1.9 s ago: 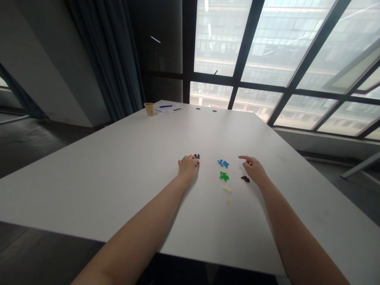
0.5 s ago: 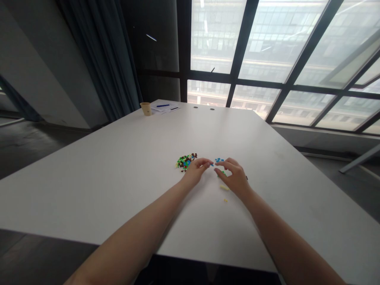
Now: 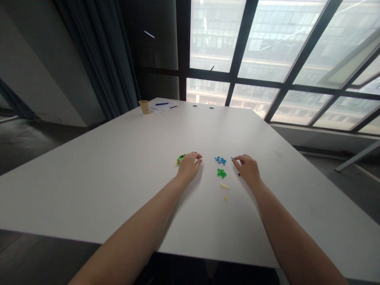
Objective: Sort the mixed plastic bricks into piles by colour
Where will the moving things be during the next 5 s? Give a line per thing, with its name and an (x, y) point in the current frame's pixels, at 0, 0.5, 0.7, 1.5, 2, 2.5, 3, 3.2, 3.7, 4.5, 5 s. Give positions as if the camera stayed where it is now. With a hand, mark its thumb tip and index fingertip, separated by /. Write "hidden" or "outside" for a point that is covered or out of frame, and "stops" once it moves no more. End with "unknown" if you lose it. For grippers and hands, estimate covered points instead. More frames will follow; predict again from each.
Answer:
small blue brick: (232, 159) (226, 165) (225, 164) (225, 162) hidden hidden hidden hidden hidden hidden hidden
small blue brick: hidden hidden hidden (190, 163) (198, 162) (206, 160) (208, 161) (212, 168) (218, 159) hidden hidden
left hand: (201, 160)/(203, 159) (200, 162)/(201, 161) (198, 159)/(199, 159) (188, 158)/(191, 157) (189, 165)/(191, 165) (206, 161)/(205, 157) (208, 164)/(206, 156) (211, 168)/(209, 160) (204, 166)/(206, 157) (192, 157)/(196, 151) (194, 162)/(194, 162)
right hand: (233, 160)/(232, 162) (227, 164)/(227, 166) (225, 164)/(227, 166) (225, 161)/(225, 163) (232, 160)/(231, 163) (235, 159)/(234, 162) (228, 161)/(226, 161) (216, 170)/(209, 166) (220, 161)/(218, 161) (229, 156)/(225, 157) (242, 162)/(240, 162)

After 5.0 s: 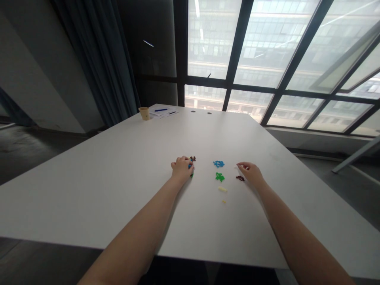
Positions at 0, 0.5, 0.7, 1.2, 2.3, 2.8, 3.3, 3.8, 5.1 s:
left hand: (193, 166)/(193, 167) (193, 164)/(193, 166) (195, 164)/(198, 165) (210, 168)/(212, 163) (215, 173)/(214, 164) (205, 167)/(206, 160) (189, 157)/(192, 154) (193, 163)/(194, 165) (215, 173)/(216, 165)
right hand: (240, 166)/(237, 165) (241, 166)/(238, 167) (240, 166)/(238, 167) (235, 169)/(232, 170) (220, 177)/(218, 177) (215, 164)/(214, 164) (223, 161)/(221, 161) (235, 168)/(233, 169) (230, 170)/(227, 172)

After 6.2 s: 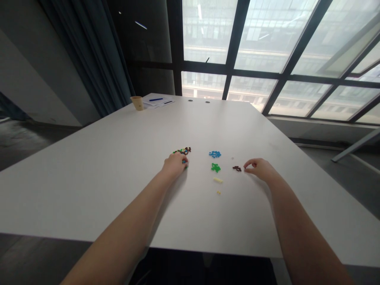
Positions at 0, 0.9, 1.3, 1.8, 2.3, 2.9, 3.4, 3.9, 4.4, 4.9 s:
small green brick: hidden hidden (211, 168) (212, 169) (224, 168) hidden hidden hidden hidden hidden
small dark red brick: hidden hidden hidden hidden hidden hidden hidden (206, 164) (211, 167) (242, 162)
left hand: (186, 164)/(188, 164) (193, 158)/(196, 159) (211, 168)/(210, 164) (211, 170)/(210, 168) (190, 162)/(195, 162) (186, 164)/(189, 165) (190, 161)/(195, 159) (206, 163)/(206, 162) (209, 166)/(210, 162) (196, 164)/(198, 159)
right hand: (245, 169)/(244, 168) (244, 166)/(243, 167) (220, 169)/(218, 168) (216, 172)/(214, 169) (227, 169)/(226, 170) (227, 166)/(225, 167) (229, 164)/(227, 165) (221, 166)/(219, 167) (214, 168)/(212, 167) (242, 163)/(242, 163)

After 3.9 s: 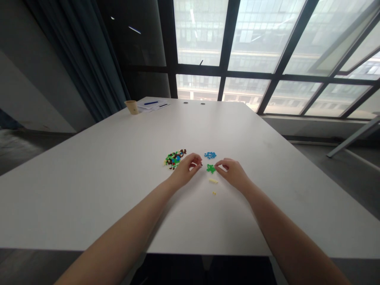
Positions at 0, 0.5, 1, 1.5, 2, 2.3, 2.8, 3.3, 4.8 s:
small dark red brick: (201, 165) (206, 168) (237, 162) (238, 168) (237, 170) hidden hidden hidden hidden
small blue brick: hidden hidden hidden hidden hidden hidden hidden (203, 165) (221, 152)
left hand: (201, 165)/(201, 163) (204, 168)/(205, 164) (191, 166)/(194, 161) (182, 169)/(185, 170) (182, 168)/(185, 167) (182, 168)/(187, 167) (186, 162)/(190, 163) (203, 164)/(201, 162) (185, 168)/(187, 169)
right hand: (217, 167)/(215, 168) (209, 170)/(208, 168) (237, 162)/(237, 163) (240, 168)/(238, 168) (238, 169)/(238, 169) (238, 165)/(237, 166) (239, 162)/(238, 162) (218, 163)/(215, 162) (222, 155)/(220, 153)

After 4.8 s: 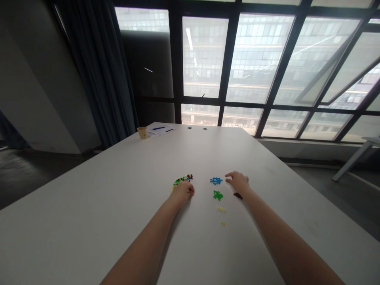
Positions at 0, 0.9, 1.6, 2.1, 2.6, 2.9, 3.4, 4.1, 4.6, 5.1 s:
left hand: (192, 194)/(194, 194) (204, 189)/(204, 191) (205, 191)/(205, 192) (205, 190)/(205, 190) (212, 193)/(210, 194) (211, 193)/(210, 193) (212, 194)/(210, 193) (212, 193)/(209, 191) (214, 194)/(211, 187) (214, 194)/(211, 192)
right hand: (227, 179)/(225, 178) (225, 187)/(220, 180) (227, 187)/(221, 181) (230, 186)/(225, 180) (226, 186)/(221, 179) (227, 188)/(222, 181) (228, 189)/(222, 182) (228, 187)/(222, 180) (218, 195)/(212, 191) (220, 194)/(214, 193)

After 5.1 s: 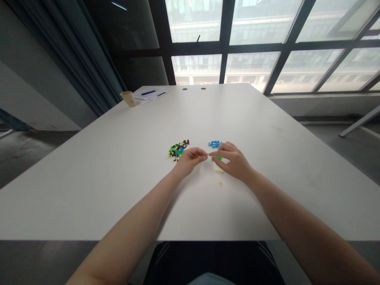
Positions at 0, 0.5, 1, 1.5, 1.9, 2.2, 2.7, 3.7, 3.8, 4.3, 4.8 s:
tiny pale green brick: (208, 156) (208, 160) (219, 154) (223, 157) hidden hidden hidden (223, 158) (223, 158) hidden hidden
small blue brick: hidden hidden hidden hidden hidden hidden (201, 151) (216, 139) (213, 139) (210, 140) hidden
left hand: (208, 158)/(207, 156) (208, 161)/(206, 158) (204, 154)/(205, 152) (185, 141)/(185, 141) (184, 162)/(186, 159) (184, 157)/(186, 158) (202, 151)/(202, 153) (185, 154)/(187, 152) (183, 158)/(185, 156) (181, 157)/(184, 156) (196, 152)/(198, 151)
right hand: (215, 158)/(208, 157) (212, 161)/(208, 158) (220, 156)/(218, 157) (226, 158)/(223, 157) (224, 155)/(222, 155) (224, 154)/(222, 155) (222, 153)/(221, 154) (216, 139)/(215, 140) (215, 139)/(213, 140) (213, 138)/(210, 140) (224, 146)/(221, 146)

